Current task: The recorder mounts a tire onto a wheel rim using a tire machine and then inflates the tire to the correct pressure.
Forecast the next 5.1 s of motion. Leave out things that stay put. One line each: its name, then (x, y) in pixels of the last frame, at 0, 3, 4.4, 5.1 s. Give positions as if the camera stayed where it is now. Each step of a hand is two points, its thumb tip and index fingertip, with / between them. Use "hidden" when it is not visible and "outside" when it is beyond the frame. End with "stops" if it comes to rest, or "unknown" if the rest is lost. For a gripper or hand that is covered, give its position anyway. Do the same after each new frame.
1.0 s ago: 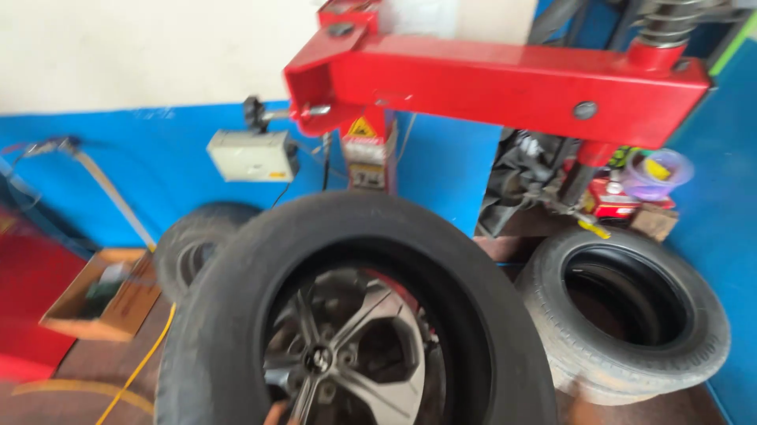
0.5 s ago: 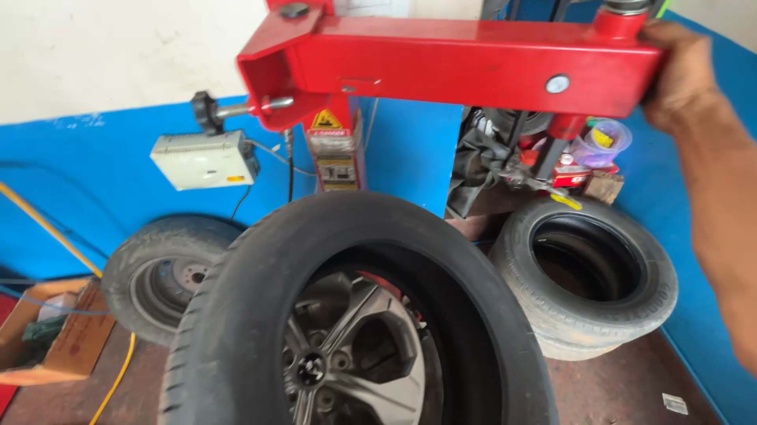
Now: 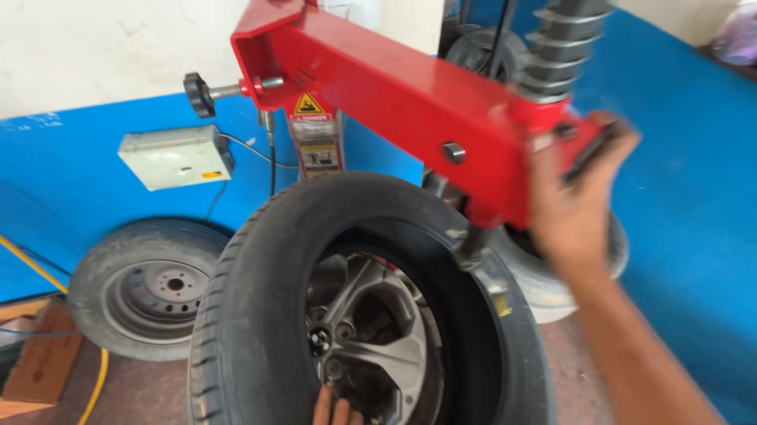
red swing arm with spring-loaded mounting shaft: (432, 112) (443, 238) hidden hidden
right hand: (543, 139)/(595, 124) (538, 241)/(519, 251) (560, 180)/(547, 214) (564, 195)/(554, 228)

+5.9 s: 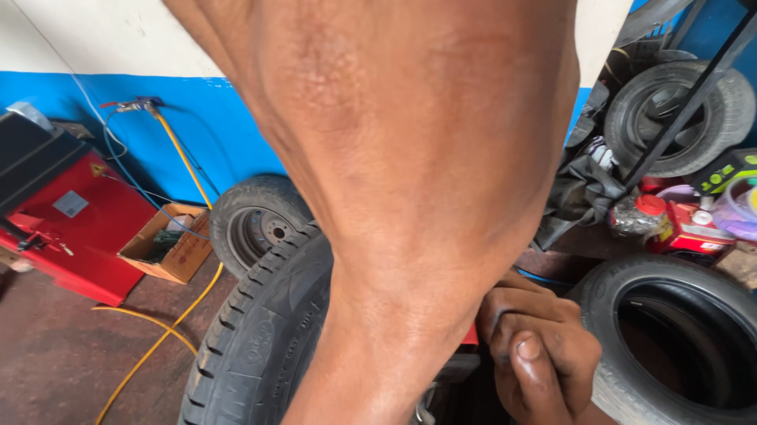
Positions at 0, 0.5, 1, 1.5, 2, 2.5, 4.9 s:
black tire: (272, 342) (272, 342) (272, 342) (356, 338) (370, 345) (347, 370) (390, 338)
red swing arm with spring-loaded mounting shaft: (470, 336) (473, 341) (479, 350) (459, 172) stops
right hand: (522, 343)/(512, 369) (529, 334)/(520, 365) (533, 157)/(522, 158) (462, 282)/(477, 222) (479, 295)/(489, 230) (465, 354)/(490, 289) (495, 339)/(496, 338)

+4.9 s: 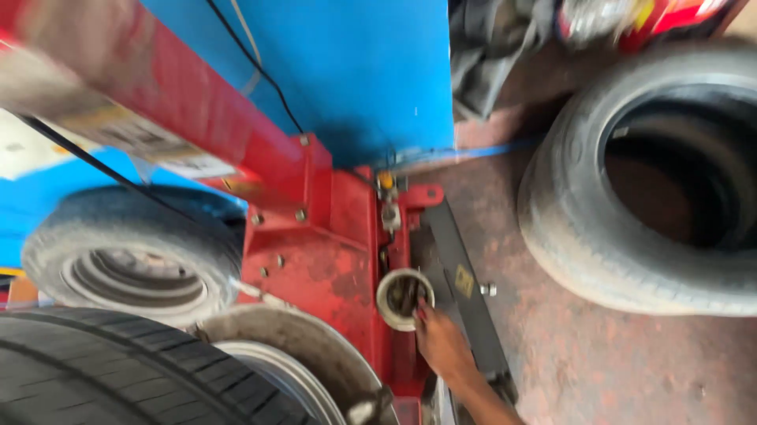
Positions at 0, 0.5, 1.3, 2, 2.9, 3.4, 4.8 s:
red-handled brush: (419, 305) (570, 384) outside outside outside outside outside
right hand: (419, 315)/(424, 306) outside/(605, 408) outside outside outside outside outside

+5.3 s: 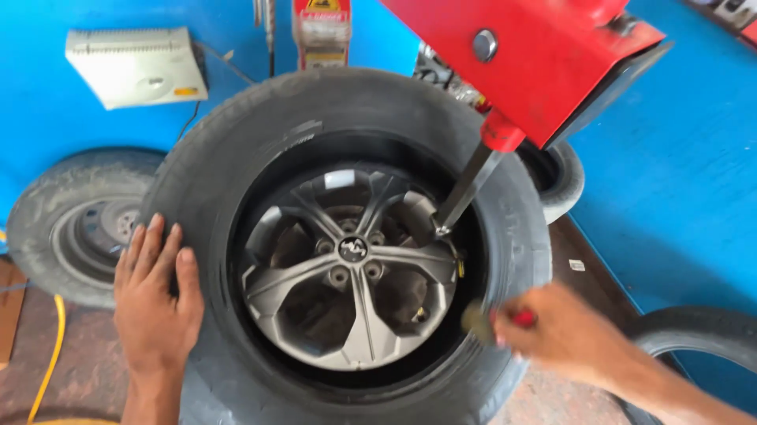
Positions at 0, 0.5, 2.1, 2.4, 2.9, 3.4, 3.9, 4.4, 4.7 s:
red-handled brush: (497, 321) (507, 306) (370, 146) (367, 140) (324, 131) (325, 149) (549, 188) (512, 263) (402, 279)
left hand: (187, 254)/(177, 229) (216, 258)/(179, 225) (202, 253)/(183, 229) (206, 243)/(186, 218) (206, 245)/(188, 220) (202, 245)/(186, 222) (200, 252)/(183, 231) (201, 254)/(187, 233) (212, 250)/(186, 219)
right hand: (503, 307)/(502, 311) (498, 290)/(514, 304) (373, 160)/(363, 163) (377, 148)/(356, 159) (341, 134)/(326, 139) (338, 146)/(328, 163) (568, 183)/(550, 187) (519, 261)/(522, 268) (425, 276)/(414, 300)

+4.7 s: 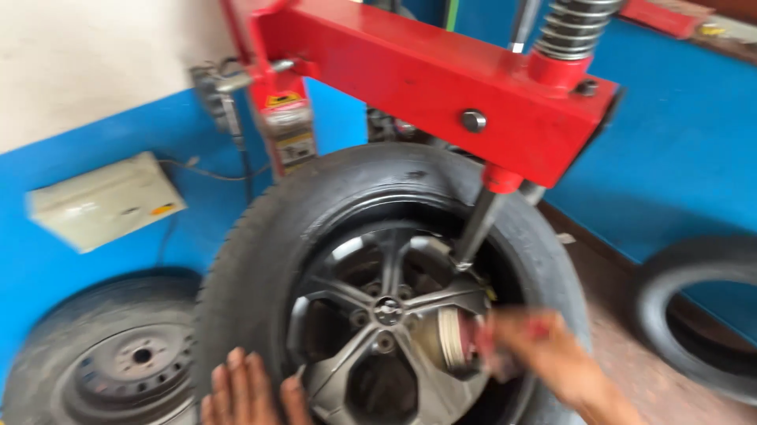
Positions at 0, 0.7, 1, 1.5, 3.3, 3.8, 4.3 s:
black tire: (390, 307) (390, 307) (390, 307) (390, 307) (390, 307) (390, 307) (475, 235)
red-handled brush: (473, 336) (316, 314) (317, 322) outside (472, 229) (436, 243) hidden
left hand: (289, 378)/(252, 358) (267, 385)/(246, 341) (264, 392)/(249, 343) (265, 383)/(251, 339) unknown
right hand: (494, 327)/(491, 351) (331, 286)/(325, 311) (328, 311)/(320, 325) (452, 421)/outside (485, 226)/(474, 234) (457, 244)/(448, 253) (536, 278)/(530, 271)

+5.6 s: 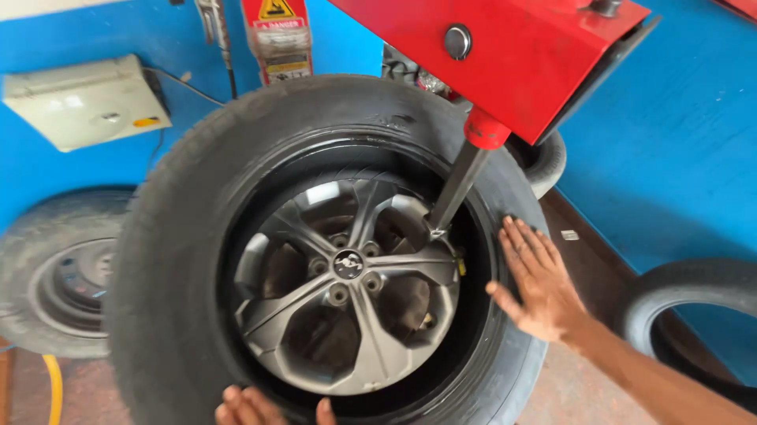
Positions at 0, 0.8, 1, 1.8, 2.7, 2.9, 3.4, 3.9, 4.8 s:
black tire: (331, 266) (356, 281) (355, 279) (357, 282) (353, 281) (352, 279) (357, 269) (352, 269) (353, 289)
silver alloy wheel rim: (348, 267) (363, 282) (364, 282) (362, 292) (355, 288) (355, 289) (362, 276) (359, 273) (359, 290)
right hand: (491, 283)/(505, 228) (506, 244)/(516, 200) (508, 246)/(518, 202) (507, 244)/(519, 201) (507, 303)/(535, 264) (510, 274)/(523, 241) (525, 264)/(549, 225) (519, 313)/(558, 280) (510, 311)/(533, 280)

